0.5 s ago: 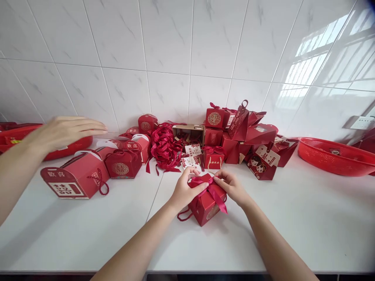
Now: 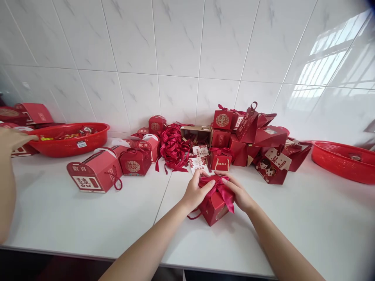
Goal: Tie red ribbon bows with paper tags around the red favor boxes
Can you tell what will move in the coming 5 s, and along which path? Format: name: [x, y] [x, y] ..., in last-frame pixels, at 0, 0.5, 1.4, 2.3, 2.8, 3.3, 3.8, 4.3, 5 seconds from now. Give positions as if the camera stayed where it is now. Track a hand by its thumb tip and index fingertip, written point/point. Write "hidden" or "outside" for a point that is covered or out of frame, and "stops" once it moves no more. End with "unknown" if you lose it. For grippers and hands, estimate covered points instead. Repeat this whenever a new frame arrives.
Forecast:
red favor box with gold emblem and bow: [214, 203] [215, 202] [234, 187] [238, 168] [238, 169] [223, 145] stops
left hand: [214, 181]/[209, 178] [213, 181]/[209, 178] [213, 179]/[207, 178] [217, 184]/[212, 181] [217, 186]/[211, 181] [216, 185]/[212, 179] [215, 185]/[212, 179] [209, 183]/[208, 179] [177, 172]/[174, 170]
right hand: [222, 179]/[215, 173] [221, 179]/[216, 173] [243, 166]/[242, 165] [238, 176]/[248, 161] [241, 175]/[249, 163] [217, 145]/[232, 136] [211, 143]/[228, 138] [215, 170]/[215, 163] [199, 184]/[201, 181]

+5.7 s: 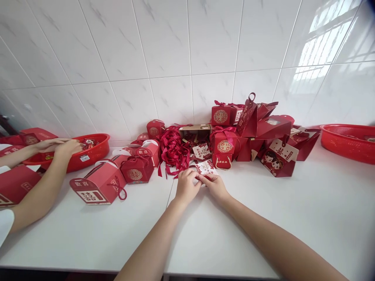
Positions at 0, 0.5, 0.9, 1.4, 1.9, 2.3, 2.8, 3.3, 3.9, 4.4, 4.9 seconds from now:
red favor box with rounded flaps and cord: [99, 183] [99, 183] [104, 180] [134, 188] [202, 191] [207, 195] [210, 200] [211, 200] [211, 201] [212, 201] [213, 198]
red satin ribbon: [197, 178] [228, 172] [243, 188] [230, 188] [230, 184] [235, 182] [233, 194] [234, 193] [236, 197] [227, 182] [228, 171]
left hand: [200, 179]/[200, 180] [194, 178]/[196, 179] [112, 172]/[72, 168] [118, 180]/[126, 175] [203, 189]/[196, 164] [205, 180]/[218, 173] [212, 190]/[217, 185] [211, 191]/[219, 177] [211, 193]/[219, 176] [209, 194]/[216, 174] [212, 192]/[202, 166]
right hand: [198, 175]/[196, 179] [264, 160]/[262, 169] [283, 169]/[281, 166] [260, 155]/[255, 161] [232, 167]/[233, 171] [237, 160]/[234, 169] [222, 188]/[233, 196] [221, 181]/[231, 194] [215, 182]/[224, 193] [215, 182]/[218, 174] [235, 154]/[235, 158]

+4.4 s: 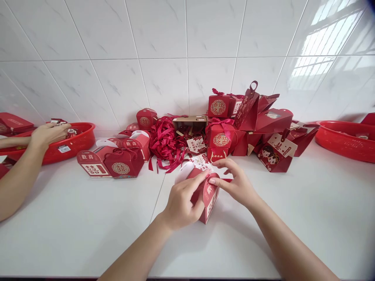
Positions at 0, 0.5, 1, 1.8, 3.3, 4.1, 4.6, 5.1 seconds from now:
red favor box with rounded flaps and cord: [205, 199] [205, 197] [207, 194] [198, 190] [198, 192] [198, 192] [198, 190] [200, 183]
red satin ribbon: [221, 180] [224, 169] [266, 179] [224, 180] [224, 183] [224, 183] [170, 170] [177, 186]
left hand: [201, 193]/[210, 171] [205, 190]/[195, 161] [204, 189]/[206, 167] [177, 170]/[176, 170] [174, 176]/[177, 175] [182, 167]/[177, 173] [148, 122]/[142, 109] [179, 175]/[179, 174]
right hand: [208, 179]/[213, 170] [234, 149]/[233, 153] [320, 97]/[307, 106] [201, 163]/[208, 171] [199, 170]/[204, 171] [192, 171]/[198, 175] [212, 158]/[217, 162] [214, 173]/[214, 172]

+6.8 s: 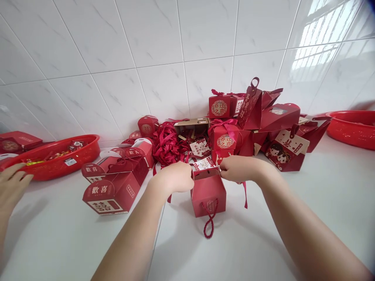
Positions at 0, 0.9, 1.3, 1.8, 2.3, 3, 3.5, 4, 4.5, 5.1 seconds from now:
red satin ribbon: [206, 173] [208, 171] [209, 173] [208, 174] [195, 175] [203, 176] [215, 179] [221, 164] [226, 129] [235, 132]
left hand: [189, 185]/[186, 184] [193, 169]/[196, 169] [201, 186]/[203, 180] [209, 183]/[198, 170] [190, 174]/[178, 170] [202, 180]/[184, 174] [209, 183]/[192, 176] [208, 183]/[193, 177] [202, 156]/[192, 152] [175, 138]/[192, 134]
right hand: [225, 176]/[229, 179] [226, 169]/[216, 165] [219, 178]/[207, 174] [217, 178]/[217, 173] [219, 180]/[214, 176] [216, 180]/[217, 176] [226, 175]/[236, 172] [222, 152]/[231, 162] [244, 109]/[222, 119] [251, 112]/[240, 101]

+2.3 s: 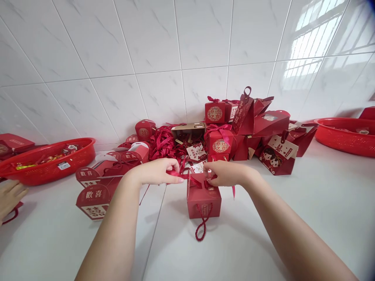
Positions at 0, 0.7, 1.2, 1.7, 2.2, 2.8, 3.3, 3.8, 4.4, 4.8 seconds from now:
red favor box with rounded flaps and cord: [204, 197] [204, 197] [204, 196] [204, 197] [197, 191] [199, 200] [207, 208] stops
red satin ribbon: [191, 179] [199, 180] [211, 183] [216, 168] [219, 135] [227, 138] [236, 126] [235, 126] [236, 128] [236, 132]
left hand: [186, 178]/[175, 174] [198, 183]/[180, 178] [204, 187]/[188, 180] [204, 186]/[189, 181] [197, 160]/[188, 157] [172, 143]/[188, 140] [178, 134]/[183, 138] [190, 141]/[182, 135] [182, 133]/[172, 139] [177, 133]/[173, 142]
right hand: [215, 183]/[210, 179] [212, 184]/[213, 180] [221, 179]/[231, 176] [216, 156]/[225, 166] [235, 117]/[216, 126] [241, 120]/[232, 110] [236, 126]/[235, 110] [233, 129]/[234, 105] [240, 125]/[237, 105] [242, 123]/[240, 104]

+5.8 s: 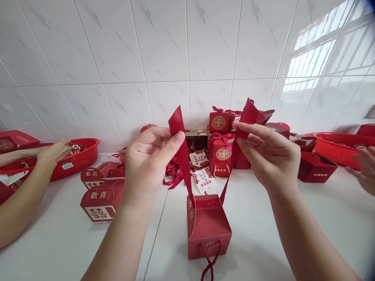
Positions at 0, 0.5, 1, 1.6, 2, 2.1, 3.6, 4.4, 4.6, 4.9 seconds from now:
red favor box with rounded flaps and cord: [209, 226] [211, 215] [210, 213] [210, 213] [210, 213] [210, 213] [210, 213] [210, 213] [210, 215] [209, 216]
red satin ribbon: [237, 145] [243, 147] [239, 146] [237, 147] [235, 166] [235, 166] [208, 165] [210, 201] stops
left hand: [183, 135]/[176, 135] [179, 132]/[170, 133] [181, 134]/[176, 132] [178, 132]/[172, 132] [192, 139]/[190, 137] [200, 144]/[199, 139] [190, 160]/[184, 143] [184, 199]/[182, 188] [196, 197]/[190, 186] [200, 200]/[191, 187]
right hand: [242, 142]/[240, 125] [251, 135]/[255, 121] [244, 138]/[244, 127] [243, 139]/[239, 126] [236, 140]/[230, 128] [228, 145]/[223, 129] [231, 153]/[225, 154] [246, 204]/[242, 190] [220, 208]/[221, 179] [217, 209]/[213, 187]

